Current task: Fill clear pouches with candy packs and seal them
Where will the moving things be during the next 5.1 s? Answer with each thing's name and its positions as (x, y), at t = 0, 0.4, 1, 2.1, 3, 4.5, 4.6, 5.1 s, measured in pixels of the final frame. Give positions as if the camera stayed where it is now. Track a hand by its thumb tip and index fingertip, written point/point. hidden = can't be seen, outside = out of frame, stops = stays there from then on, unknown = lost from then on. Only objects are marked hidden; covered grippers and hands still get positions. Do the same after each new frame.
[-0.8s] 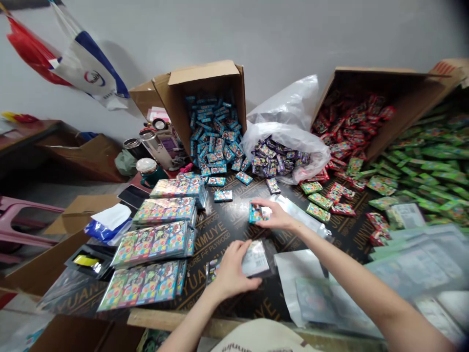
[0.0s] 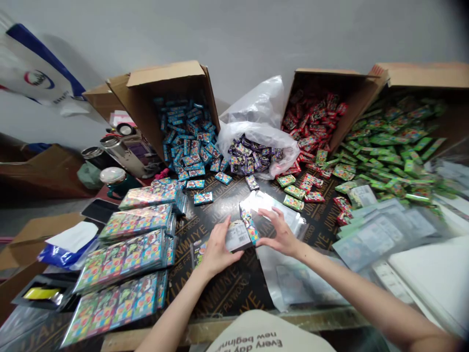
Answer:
clear pouch with printed card: (224, 242) (219, 248) (232, 234) (219, 246) (223, 243) (218, 245) (220, 241) (223, 235)
purple candy pack: (246, 216) (245, 210) (255, 226) hidden hidden hidden hidden hidden
red candy pack: (314, 197) (314, 197) (314, 197) (252, 227) (255, 237) hidden hidden hidden
green candy pack: (294, 202) (294, 202) (294, 202) (294, 202) (294, 202) (252, 222) (257, 217) (234, 212)
left hand: (240, 252)/(233, 216) (235, 254)/(229, 222) (240, 244)/(233, 211) (251, 221)/(254, 227) (231, 252)/(231, 218) (244, 235)/(243, 229) (240, 247)/(231, 220) (233, 246)/(219, 215)
right hand: (258, 248)/(256, 214) (250, 220)/(244, 196) (256, 246)/(248, 214) (261, 238)/(261, 215) (263, 253)/(253, 219) (255, 236)/(253, 209) (258, 230)/(254, 207) (250, 223)/(252, 197)

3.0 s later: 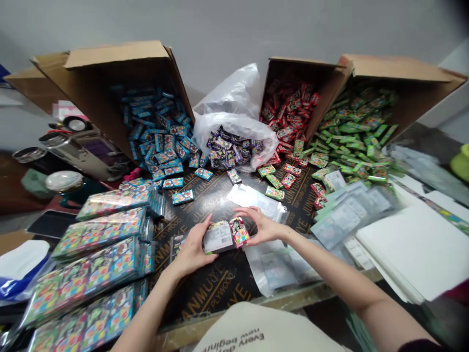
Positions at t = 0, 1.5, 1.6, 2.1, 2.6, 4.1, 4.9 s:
clear pouch with printed card: (205, 242) (199, 246) (202, 240) (205, 234) (236, 275) (241, 297) (221, 273)
green candy pack: (275, 194) (235, 217) (240, 211) (216, 208) hidden hidden hidden
left hand: (214, 251)/(212, 216) (227, 231)/(226, 226) (224, 243)/(213, 217) (216, 243)/(200, 213) (220, 237)/(228, 237) (237, 262)/(238, 261) (256, 245)/(252, 244)
right hand: (247, 247)/(235, 214) (238, 230)/(234, 204) (241, 224)/(236, 202) (231, 219)/(233, 192) (242, 225)/(245, 216) (247, 254)/(245, 254) (275, 244)/(274, 246)

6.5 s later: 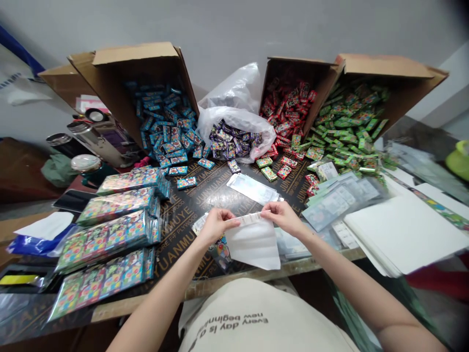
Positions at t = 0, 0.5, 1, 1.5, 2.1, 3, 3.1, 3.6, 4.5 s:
clear pouch with printed card: (214, 244) (214, 244) (214, 244) (214, 244) (214, 244) (235, 239) (241, 241) (226, 242) (232, 245)
white sticker sheet: (254, 241) (244, 216) (254, 224) (254, 223) (254, 222) (250, 224) stops
left hand: (243, 223)/(237, 225) (231, 207)/(227, 209) (244, 215)/(243, 215) (245, 216)/(245, 216) (245, 217)/(245, 217) (213, 225)/(210, 223) (225, 234)/(217, 222) (219, 217)/(217, 212) (226, 223)/(229, 223)
right hand: (260, 213)/(263, 217) (266, 237)/(272, 235) (278, 239)/(286, 236) (261, 214)/(259, 210) (260, 212)/(256, 202) (247, 201)/(253, 181) (230, 204)/(235, 184) (225, 208)/(238, 183) (229, 216)/(226, 185)

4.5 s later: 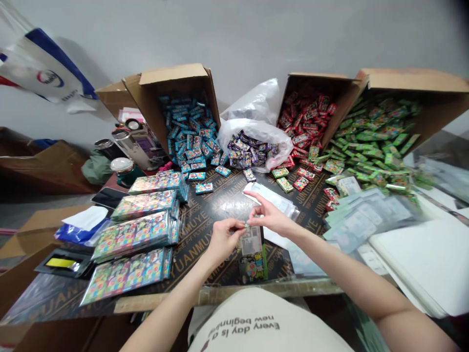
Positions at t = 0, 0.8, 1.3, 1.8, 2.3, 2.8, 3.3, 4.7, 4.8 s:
clear pouch with printed card: (252, 252) (239, 231) (251, 247) (249, 256) (251, 258) (251, 258) (249, 258) (211, 198) (210, 196)
left hand: (244, 230)/(247, 230) (219, 213)/(218, 208) (237, 230)/(231, 212) (247, 231)/(244, 232) (243, 243)/(247, 246) (242, 242)/(246, 244) (250, 245)/(244, 233) (220, 206)/(226, 192) (224, 204)/(225, 192)
right hand: (249, 224)/(246, 193) (265, 208)/(271, 191) (262, 235)/(258, 199) (257, 226)/(256, 210) (266, 247)/(260, 236) (247, 233)/(252, 234) (248, 231)/(251, 222) (219, 166)/(214, 161) (217, 161)/(211, 157)

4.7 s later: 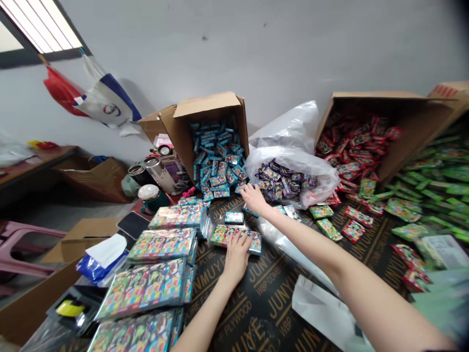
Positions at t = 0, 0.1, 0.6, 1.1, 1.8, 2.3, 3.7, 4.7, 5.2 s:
clear pouch with printed card: (234, 239) (234, 236) (236, 233) (233, 230) (227, 226) (231, 226) (234, 237) stops
clear pouch with printed card: hidden hidden hidden hidden hidden (314, 254) (286, 300) outside outside
blue candy pack: (234, 217) (234, 217) (247, 215) (255, 219) (270, 225) stops
left hand: (246, 253)/(254, 236) (251, 251)/(253, 234) (246, 213)/(242, 204) (259, 240)/(242, 218) (255, 228)/(242, 214) (274, 241)/(264, 223) outside/(291, 323) outside/(309, 335) outside/(303, 335)
right hand: (246, 199)/(241, 193) (244, 192)/(238, 187) (249, 199)/(245, 193) (236, 207)/(239, 191) (253, 210)/(247, 202) (317, 273)/(315, 235) (322, 295)/(326, 300) outside/(320, 337) (304, 321)/(294, 295)

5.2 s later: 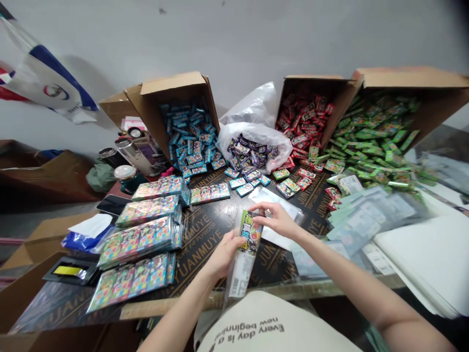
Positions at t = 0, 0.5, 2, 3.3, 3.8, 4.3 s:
clear pouch with printed card: (245, 252) (239, 256) (247, 247) (257, 243) (262, 255) (259, 256)
left hand: (248, 240)/(253, 231) (243, 237)/(253, 234) (250, 247)/(256, 240) (253, 239)/(253, 230) (248, 226)/(253, 229) (255, 237)/(254, 230)
right hand: (253, 221)/(249, 212) (252, 230)/(255, 227) (262, 237)/(255, 224) (260, 232)/(256, 225) (267, 228)/(265, 222) (264, 228)/(262, 225)

